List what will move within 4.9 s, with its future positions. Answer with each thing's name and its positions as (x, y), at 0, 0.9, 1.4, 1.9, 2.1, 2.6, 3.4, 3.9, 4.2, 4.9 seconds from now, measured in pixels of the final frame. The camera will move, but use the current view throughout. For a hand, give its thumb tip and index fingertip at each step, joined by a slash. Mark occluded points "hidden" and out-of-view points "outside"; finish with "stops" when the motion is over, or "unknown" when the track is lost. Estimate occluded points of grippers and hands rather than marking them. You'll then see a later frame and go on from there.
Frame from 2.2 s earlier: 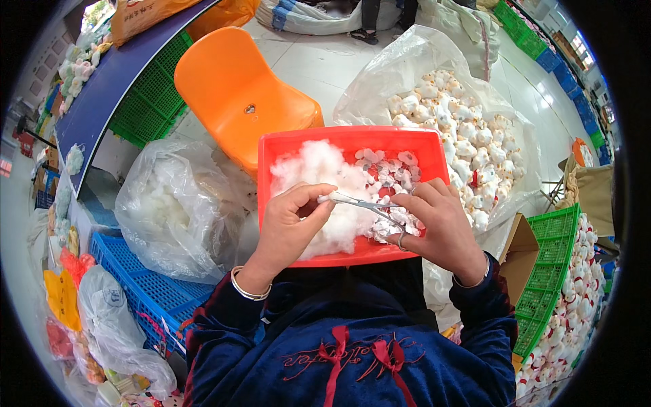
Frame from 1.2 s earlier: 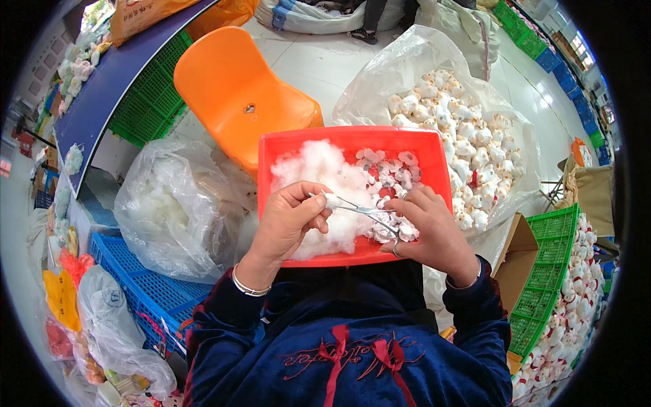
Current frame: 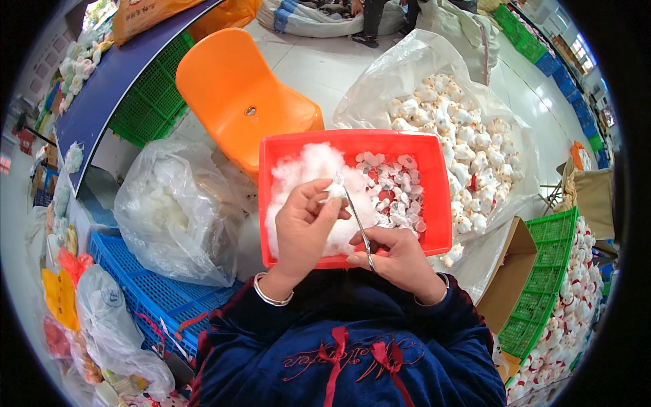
metal forceps: (359, 222) (367, 210) (369, 224) (353, 206) (363, 216) (400, 211) (378, 213) (387, 208) (371, 211) (368, 216)
small white fabric toy part: (337, 190) (328, 195) (339, 218) (332, 202) (329, 196) (324, 195) (340, 205) (334, 207) (332, 204) (333, 210)
tuft of white stuffing: hidden hidden hidden (343, 159) (354, 177) (352, 191) (348, 206) hidden hidden hidden
left hand: (335, 201)/(333, 187) (323, 199)/(330, 186) (333, 215)/(341, 209) (342, 210)/(343, 202) (323, 197)/(327, 189) (318, 201)/(324, 187) (334, 206)/(339, 200) (326, 206)/(329, 202) (331, 209)/(333, 201) (323, 204)/(328, 201)
right hand: (348, 257)/(352, 246) (391, 244)/(393, 216) (396, 250)/(396, 230) (335, 246)/(341, 250) (350, 252)/(354, 244) (413, 242)/(418, 219) (400, 238)/(400, 215) (415, 239)/(410, 207) (402, 236)/(399, 211) (403, 236)/(401, 201)

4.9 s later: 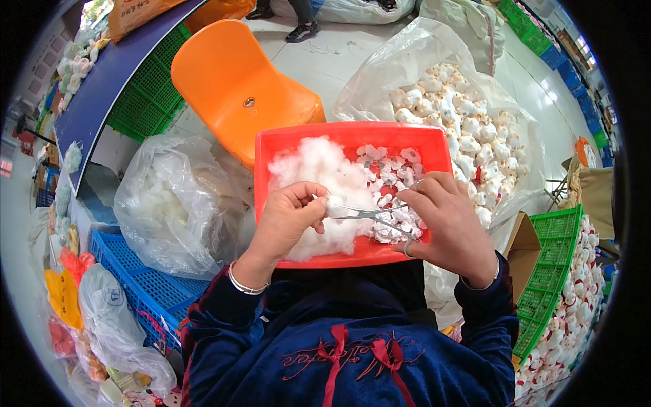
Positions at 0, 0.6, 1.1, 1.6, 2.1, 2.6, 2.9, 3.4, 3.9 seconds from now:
metal forceps: (368, 214) (370, 208) (378, 193) (369, 186) (379, 185) (376, 176) (377, 179) (378, 184) (375, 178)
small white fabric toy part: (332, 207) (338, 205) (343, 178) (340, 173) (343, 172) (336, 171) (335, 169) (339, 174) (336, 161)
left hand: (321, 200)/(327, 197) (329, 197)/(333, 195) (335, 174)/(339, 170) (332, 164)/(339, 163) (346, 175)/(353, 169) (341, 180)/(345, 165) (338, 176)/(343, 166) (340, 174)/(345, 171) (333, 164)/(338, 154)
right hand: (405, 234)/(403, 199) (401, 236)/(396, 204) (404, 223)/(399, 195) (394, 222)/(392, 177) (408, 211)/(402, 183) (414, 207)/(408, 169) (416, 206)/(410, 183) (413, 213)/(407, 182) (402, 213)/(403, 184)

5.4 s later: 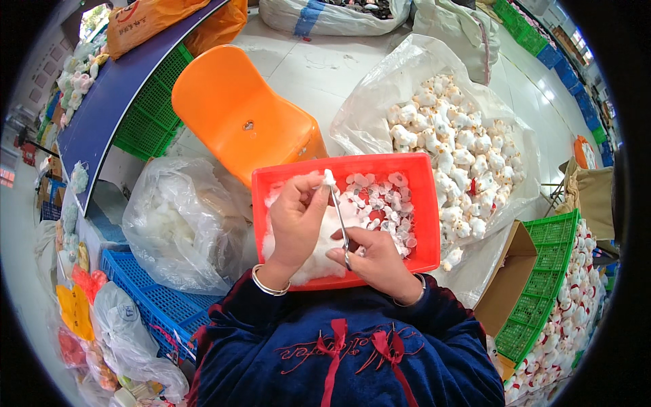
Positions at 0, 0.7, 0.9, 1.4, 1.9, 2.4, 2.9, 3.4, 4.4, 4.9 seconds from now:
metal forceps: (341, 221) (345, 204) (343, 205) (352, 205) (358, 210) (360, 208) (357, 218) (364, 212) (354, 220) (362, 220)
small white fabric toy part: (329, 180) (314, 179) (312, 177) (322, 183) (325, 204) (323, 200) (325, 199) (319, 206) (319, 205) (330, 214)
left hand: (322, 189)/(325, 175) (314, 185)/(313, 178) (312, 186)/(310, 177) (315, 189)/(321, 178) (317, 198)/(322, 197) (315, 197)/(321, 195) (323, 209)/(331, 195) (319, 209)/(326, 199) (324, 212)/(328, 198) (327, 212)/(332, 208)
right hand: (329, 252)/(334, 244) (356, 240)/(368, 208) (353, 245)/(364, 218) (364, 236)/(369, 214) (396, 236)/(392, 206) (393, 229)/(391, 208) (375, 248)/(382, 230) (378, 252)/(385, 226) (371, 250)/(376, 232) (389, 244)/(386, 224)

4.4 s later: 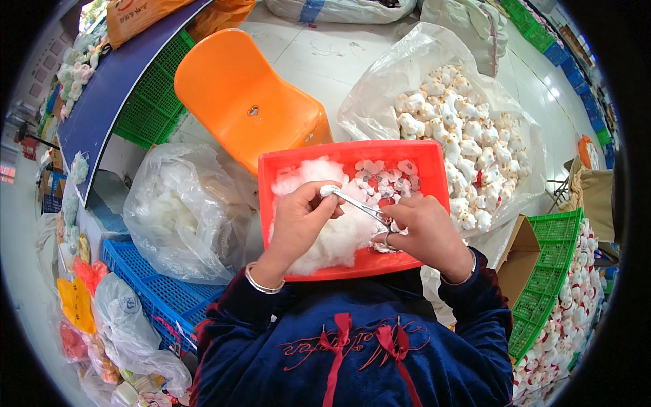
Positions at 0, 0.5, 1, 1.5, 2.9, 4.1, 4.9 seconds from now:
metal forceps: (364, 208) (373, 208) (406, 173) (371, 196) (396, 179) (403, 196) (370, 256)
small white fabric toy part: (329, 191) (340, 201) (328, 189) (332, 190) (359, 205) (364, 220) (357, 216)
left hand: (333, 199)/(337, 184) (336, 198)/(342, 194) (323, 186)/(328, 184) (323, 184)/(334, 178) (353, 203)/(359, 197) (361, 222)/(367, 220) (355, 221)/(358, 217)
right hand: (382, 240)/(386, 220) (400, 233)/(397, 212) (409, 221)/(420, 193) (408, 225)/(407, 194) (384, 216)/(390, 203) (384, 234)/(395, 218) (357, 289)/(375, 284)

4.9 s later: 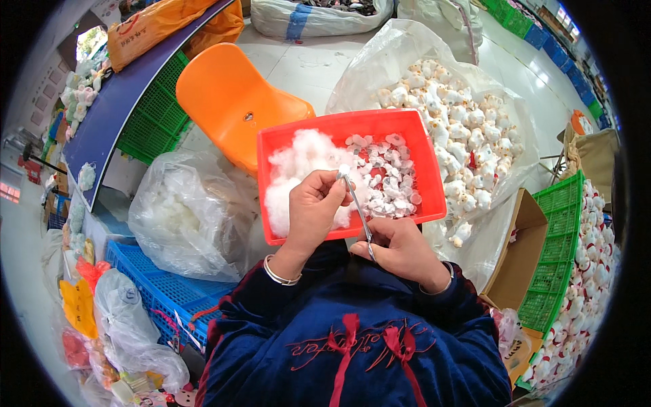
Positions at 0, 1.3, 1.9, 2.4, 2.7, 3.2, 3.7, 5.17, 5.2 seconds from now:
metal forceps: (361, 215) (438, 163) (409, 143) (417, 152) (429, 153) (427, 156) (428, 161) (377, 194) (376, 193)
small white fabric toy part: hidden hidden hidden (384, 178) (391, 178) (389, 182) (393, 182) (350, 178) (349, 177)
left hand: (342, 182)/(345, 179) (357, 152)/(346, 153) (368, 183)/(384, 158) (355, 164)/(356, 182) (394, 238)/(434, 187) (443, 292)/(458, 257) (431, 279)/(476, 250) (340, 169)/(347, 172) (340, 169)/(347, 172)
right hand: (352, 250)/(372, 247) (420, 197)/(418, 190) (384, 174)/(385, 168) (384, 188)/(390, 179) (394, 185)/(400, 176) (394, 190)/(399, 181) (396, 189)/(403, 180) (403, 217)/(400, 196) (403, 217)/(400, 196)

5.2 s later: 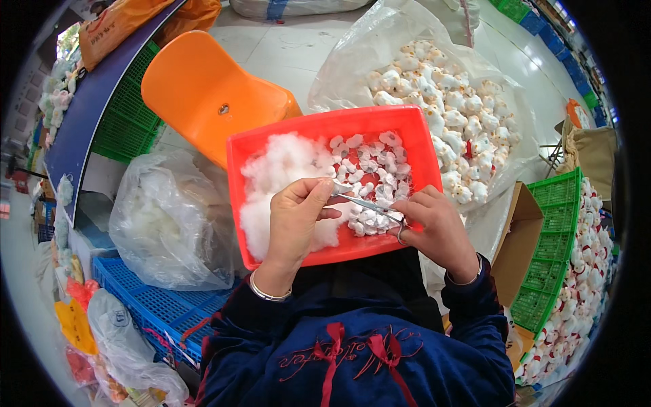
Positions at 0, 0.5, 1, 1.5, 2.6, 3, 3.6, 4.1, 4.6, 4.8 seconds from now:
metal forceps: (368, 205) (370, 203) (370, 207) (370, 208) (377, 219) (374, 215) (387, 244) (406, 222) (387, 217) (388, 219)
small white fabric toy part: (337, 189) (338, 189) (342, 198) (347, 197) (343, 205) (344, 199) (360, 238) (354, 218) (347, 199) (351, 203)
left hand: (325, 181)/(334, 182) (327, 183)/(335, 182) (334, 191)/(339, 188) (341, 194)/(349, 191) (335, 199)/(335, 198) (337, 205)/(335, 193) (352, 246)/(357, 239) (333, 205)/(333, 207) (339, 190)/(361, 195) (343, 193)/(365, 198)
right hand: (398, 232)/(395, 209) (401, 231)/(398, 209) (394, 242)/(395, 209) (389, 246)/(389, 222) (388, 267)/(390, 232) (384, 261)/(388, 227) (397, 274)/(392, 248) (416, 260)/(421, 238) (403, 262)/(406, 228) (404, 264)/(406, 229)

